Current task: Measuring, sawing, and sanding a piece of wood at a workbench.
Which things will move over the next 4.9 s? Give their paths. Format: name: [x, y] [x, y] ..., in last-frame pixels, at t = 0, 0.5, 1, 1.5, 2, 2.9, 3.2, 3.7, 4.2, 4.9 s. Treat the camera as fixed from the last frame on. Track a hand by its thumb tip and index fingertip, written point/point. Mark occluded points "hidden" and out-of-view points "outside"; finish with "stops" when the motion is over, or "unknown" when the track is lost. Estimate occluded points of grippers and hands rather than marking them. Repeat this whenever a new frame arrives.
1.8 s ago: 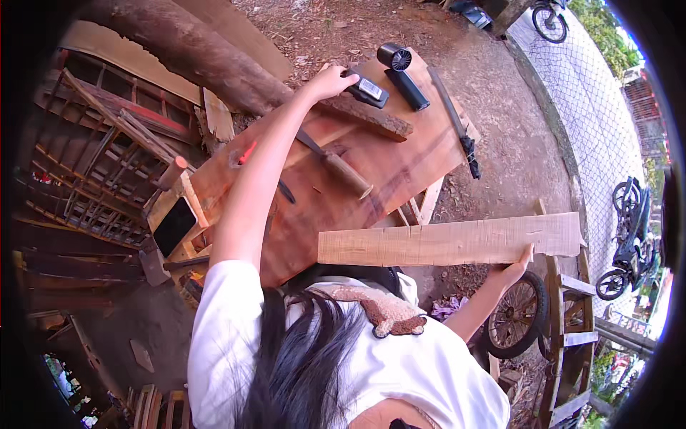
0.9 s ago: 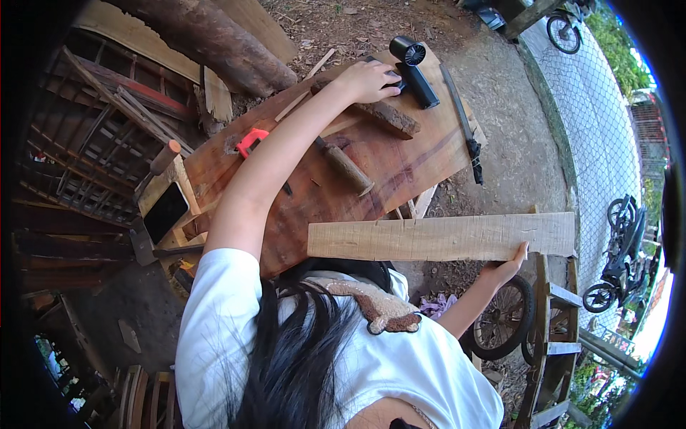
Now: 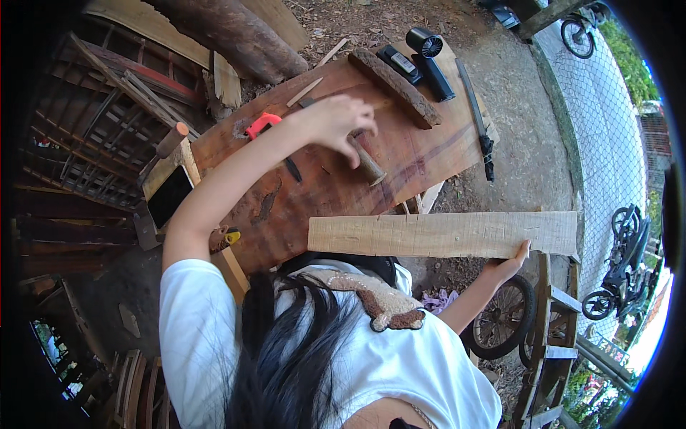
long pale wooden plank: [445, 235] [445, 235] [441, 227] [447, 239] [427, 187] [410, 174] [381, 183] stops
hand saw with black wrapped handle: [478, 119] [478, 119] [478, 119] [490, 142] [434, 40] [306, 99] [325, 121] [325, 135] stops
knife with thick wooden handle: [358, 156] [381, 117] [393, 108] stops
red plastic stool: hidden hidden hidden hidden hidden hidden [384, 220] [379, 267] [369, 266] [376, 258]
left hand: [354, 156]/[372, 131] [369, 110]/[389, 109] [431, 120]/[433, 111] [489, 158]/[490, 158] outside [271, 45]/[302, 40] [365, 64]/[367, 74] [312, 139]/[318, 124] [181, 261]/[187, 252] [186, 245]/[179, 237]
right hand: [529, 241]/[522, 232] [532, 243]/[523, 233] [522, 236]/[513, 228] [520, 252]/[512, 244] [498, 185]/[492, 181] [474, 166]/[459, 191] [478, 194]/[455, 206] [400, 272]/[394, 275] [370, 251]/[381, 251] [343, 258]/[343, 256]

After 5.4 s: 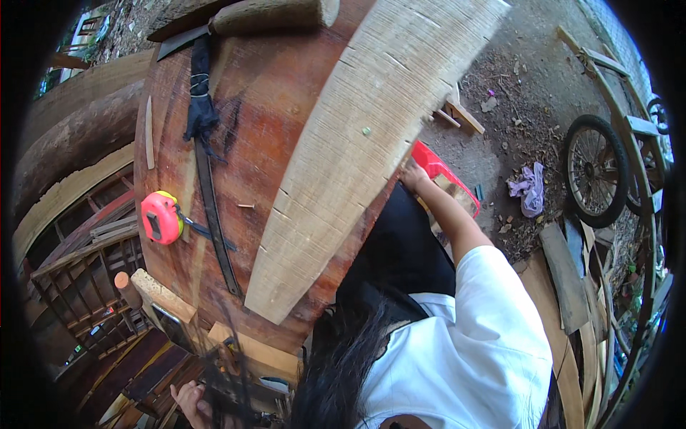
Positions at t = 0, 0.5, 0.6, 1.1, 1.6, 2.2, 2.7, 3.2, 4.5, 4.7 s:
red plastic stool: [442, 184] [454, 237] [464, 243] [431, 220] [431, 220] [506, 194] [492, 184] [434, 171] [384, 275] [384, 275]
left hand: [197, 396]/[194, 382] [196, 424]/[188, 409] [194, 424]/[186, 407] outside/[182, 412] [255, 396]/[236, 381] [323, 282]/[294, 269] [332, 239]/[287, 231] [366, 241]/[326, 233] [346, 218]/[266, 212] [349, 212]/[261, 203]
right hand: [404, 182]/[402, 177] [450, 217]/[460, 176] [450, 214]/[463, 177] [464, 204]/[468, 186] [463, 193]/[458, 179] [454, 196]/[445, 175] [457, 203]/[447, 185] [462, 206]/[457, 189] [494, 106]/[488, 94] [486, 104]/[477, 89]

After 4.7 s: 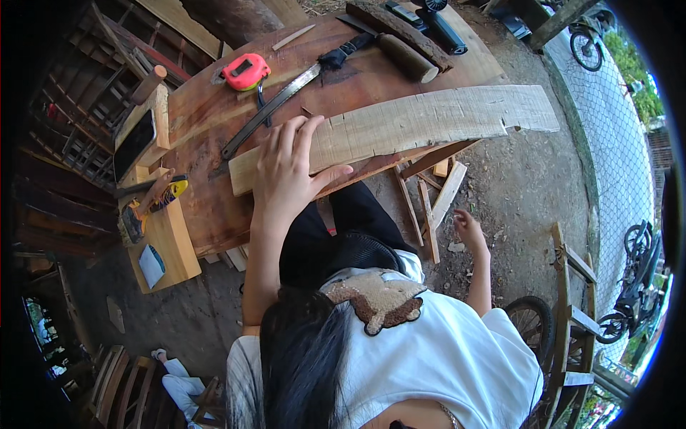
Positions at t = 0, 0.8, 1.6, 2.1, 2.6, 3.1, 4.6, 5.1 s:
long pale wooden plank: [394, 123] [383, 135] [377, 137] [400, 141] [400, 141] [400, 141] [432, 122] [432, 126]
hand saw with black wrapped handle: [300, 84] [300, 84] [300, 84] [300, 84] [312, 70] [333, 46] [494, 130] [503, 135]
left hand: [351, 168]/[320, 119] [339, 180]/[309, 132] [136, 248]/[129, 235] [159, 213]/[149, 195] [340, 65]/[323, 54] [376, 58]/[366, 40] [465, 148]/[472, 123] [467, 148]/[474, 124]
right hand: [455, 225]/[456, 212] [431, 124]/[427, 114] [434, 121]/[425, 110] [432, 137]/[422, 123] [426, 131]/[419, 119] [474, 149]/[472, 133] [475, 178]/[471, 175] [473, 179]/[468, 181]

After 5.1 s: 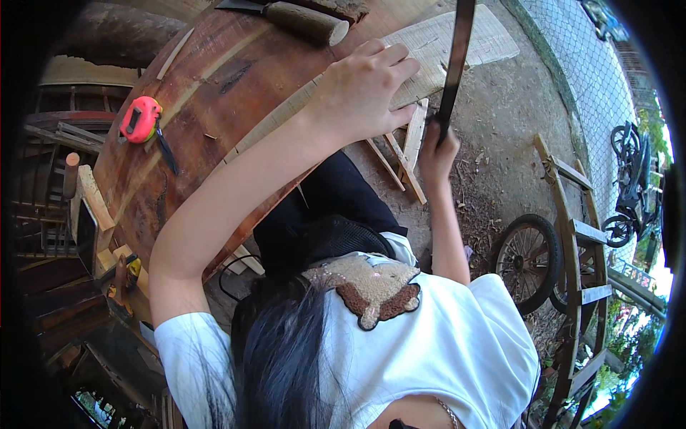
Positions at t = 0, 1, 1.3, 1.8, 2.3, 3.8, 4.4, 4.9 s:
long pale wooden plank: [364, 82] [362, 85] [367, 83] [363, 80] [360, 83] [383, 76] [381, 66] [374, 70]
hand saw with black wrapped handle: [456, 66] [450, 104] [454, 101] [451, 100] [457, 75] [448, 94] [435, 93] [432, 128]
left hand: [411, 102]/[412, 71] [411, 104]/[411, 72] [413, 104]/[410, 73] [412, 103]/[413, 72] [409, 103]/[411, 73] [407, 115]/[409, 80] [407, 104]/[408, 68] [409, 108]/[406, 72]
right hand: [432, 126]/[427, 129] [425, 136]/[420, 148] [426, 139]/[420, 144] [423, 139]/[417, 144] [430, 125]/[423, 131] [425, 122]/[419, 140] [418, 129]/[414, 127] [419, 152]/[415, 156]

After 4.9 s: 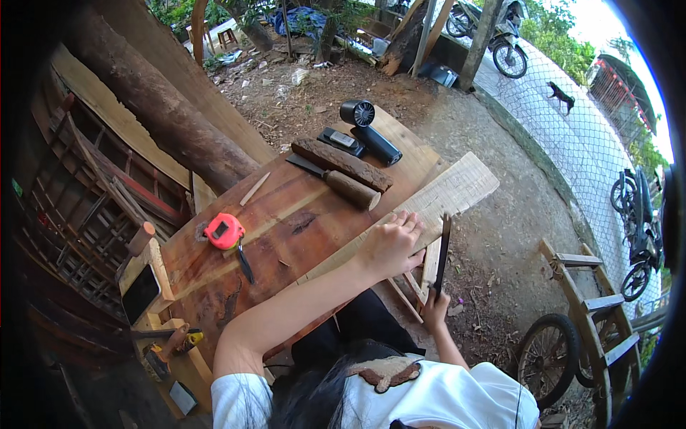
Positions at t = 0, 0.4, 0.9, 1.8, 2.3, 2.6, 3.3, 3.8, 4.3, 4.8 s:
hand saw with black wrapped handle: [442, 263] [440, 262] [444, 234] [447, 212] [446, 210] [446, 232] [445, 253] [457, 222] [456, 223] [451, 238]
right hand: [432, 284]/[429, 287] [429, 285]/[426, 287] [427, 268]/[422, 268] [428, 254]/[425, 259] [433, 256]/[430, 258] [433, 268]/[430, 271] [429, 275]/[426, 279] [438, 263]/[435, 279] [450, 266]/[448, 284] [443, 287]/[438, 303]

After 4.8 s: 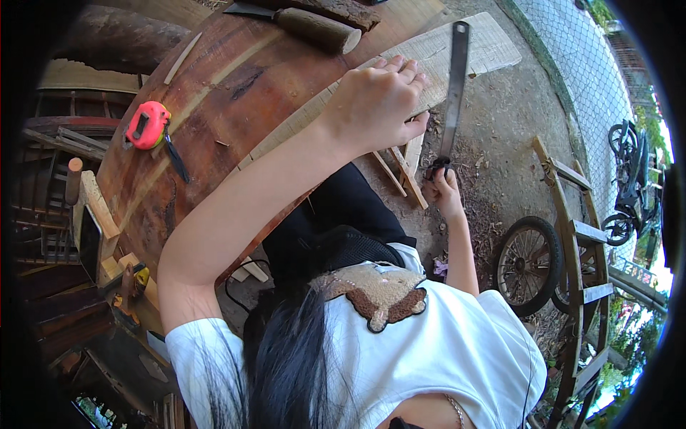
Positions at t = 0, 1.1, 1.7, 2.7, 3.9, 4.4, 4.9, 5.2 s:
long pale wooden plank: [373, 85] [371, 84] [373, 82] [375, 84] [377, 84] [375, 81] [377, 78] [393, 66]
hand saw with black wrapped handle: [452, 107] [452, 85] [462, 72] [450, 117] [447, 121] [445, 106] [448, 79] [428, 114]
right hand: [439, 166]/[432, 184] [435, 147]/[436, 142] [434, 133]/[434, 123] [426, 152]/[424, 146] [423, 151]/[420, 147] [420, 151]/[419, 142] [421, 132]/[418, 126] [414, 153]/[416, 139]

